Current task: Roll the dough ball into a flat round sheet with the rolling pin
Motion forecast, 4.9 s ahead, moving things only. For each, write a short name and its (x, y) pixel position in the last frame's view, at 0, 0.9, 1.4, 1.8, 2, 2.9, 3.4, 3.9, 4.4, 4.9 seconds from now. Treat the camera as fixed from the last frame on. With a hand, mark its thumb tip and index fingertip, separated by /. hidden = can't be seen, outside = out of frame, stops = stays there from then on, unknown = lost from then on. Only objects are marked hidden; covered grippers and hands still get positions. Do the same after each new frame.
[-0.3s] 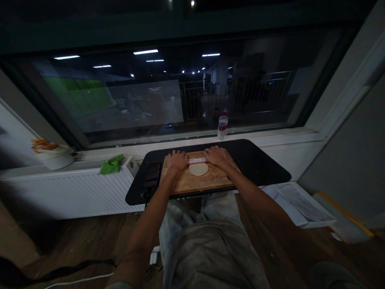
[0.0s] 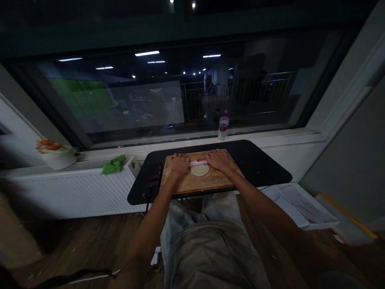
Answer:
wooden rolling pin with red and white label: (199, 162) (200, 169) (200, 172) (200, 173) (200, 171) (201, 166) (200, 169) (201, 171) (201, 162) (204, 148)
left hand: (187, 161)/(188, 159) (187, 167)/(188, 166) (188, 175)/(190, 170) (187, 176)/(190, 170) (188, 174)/(190, 168) (188, 163)/(190, 162) (188, 165)/(188, 165) (189, 163)/(190, 165) (184, 157)/(181, 151) (202, 175)/(199, 161)
right hand: (207, 155)/(208, 156) (210, 165)/(209, 160) (212, 171)/(210, 163) (213, 172)/(209, 164) (213, 172)/(210, 163) (210, 161)/(209, 159) (211, 171)/(211, 161) (212, 174)/(209, 163) (215, 167)/(209, 159) (213, 158)/(212, 149)

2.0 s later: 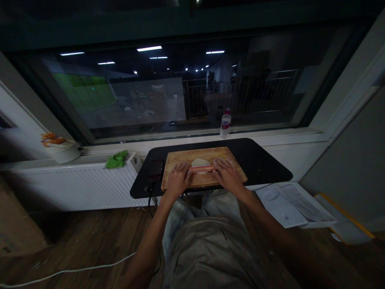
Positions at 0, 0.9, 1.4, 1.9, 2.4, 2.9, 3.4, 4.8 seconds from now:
wooden rolling pin with red and white label: (202, 169) (202, 164) (202, 166) (202, 168) (203, 159) (206, 146) (204, 147) (203, 149)
left hand: (190, 171)/(191, 165) (190, 160)/(191, 159) (189, 162)/(190, 163) (190, 160)/(191, 162) (185, 154)/(183, 149) (203, 173)/(201, 159) (204, 174)/(200, 156) (207, 175)/(203, 157)
right hand: (214, 170)/(211, 161) (211, 159)/(210, 157) (213, 169)/(212, 159) (213, 171)/(211, 161) (216, 165)/(211, 157) (215, 156)/(213, 147) (214, 156)/(211, 148) (214, 157)/(210, 150)

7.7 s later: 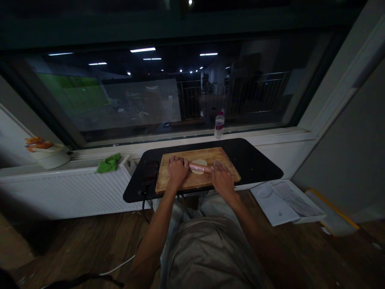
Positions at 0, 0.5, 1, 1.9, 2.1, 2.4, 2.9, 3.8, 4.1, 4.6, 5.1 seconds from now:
wooden rolling pin with red and white label: (197, 168) (198, 165) (199, 163) (198, 168) (199, 168) (199, 169) (198, 171) (197, 164) (197, 161) stops
left hand: (184, 159)/(184, 162) (185, 159)/(184, 162) (185, 159)/(184, 163) (185, 161)/(183, 166) (185, 161)/(183, 166) (185, 162)/(183, 167) (184, 164)/(183, 168) (185, 160)/(184, 160) (184, 157)/(182, 160) (184, 158)/(181, 157) (182, 155)/(179, 156)
right hand: (212, 167)/(214, 162) (211, 158)/(213, 161) (209, 155)/(210, 155) (215, 161)/(215, 162) (215, 163)/(215, 161) (215, 165)/(216, 160) (215, 167)/(216, 160) (208, 154)/(209, 150) (203, 154)/(203, 149) (202, 146)/(205, 147) (200, 145)/(203, 146)

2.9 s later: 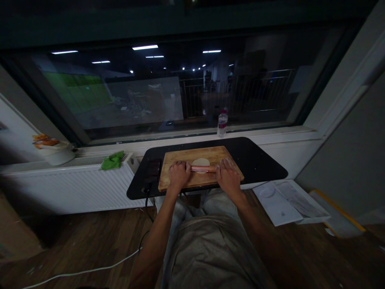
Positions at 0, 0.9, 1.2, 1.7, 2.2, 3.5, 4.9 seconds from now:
wooden rolling pin with red and white label: (201, 169) (200, 162) (199, 160) (198, 159) (197, 158) (198, 159) (200, 164)
left hand: (187, 162)/(186, 166) (188, 158)/(186, 159) (187, 156)/(184, 158) (186, 156)/(184, 155) (184, 153)/(181, 154) (187, 155)/(184, 156) (188, 160)/(186, 163)
right hand: (218, 166)/(219, 159) (211, 152)/(212, 148) (206, 153)/(205, 148) (204, 145)/(207, 146) (203, 144)/(206, 145) (208, 151)/(207, 151) (213, 159)/(213, 159)

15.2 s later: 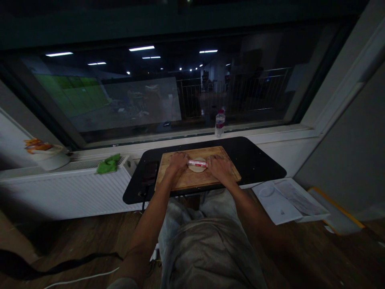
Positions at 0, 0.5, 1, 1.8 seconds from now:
right hand: (209, 158)/(210, 159) (209, 152)/(209, 153) (207, 148)/(207, 149) (208, 148)/(208, 149)

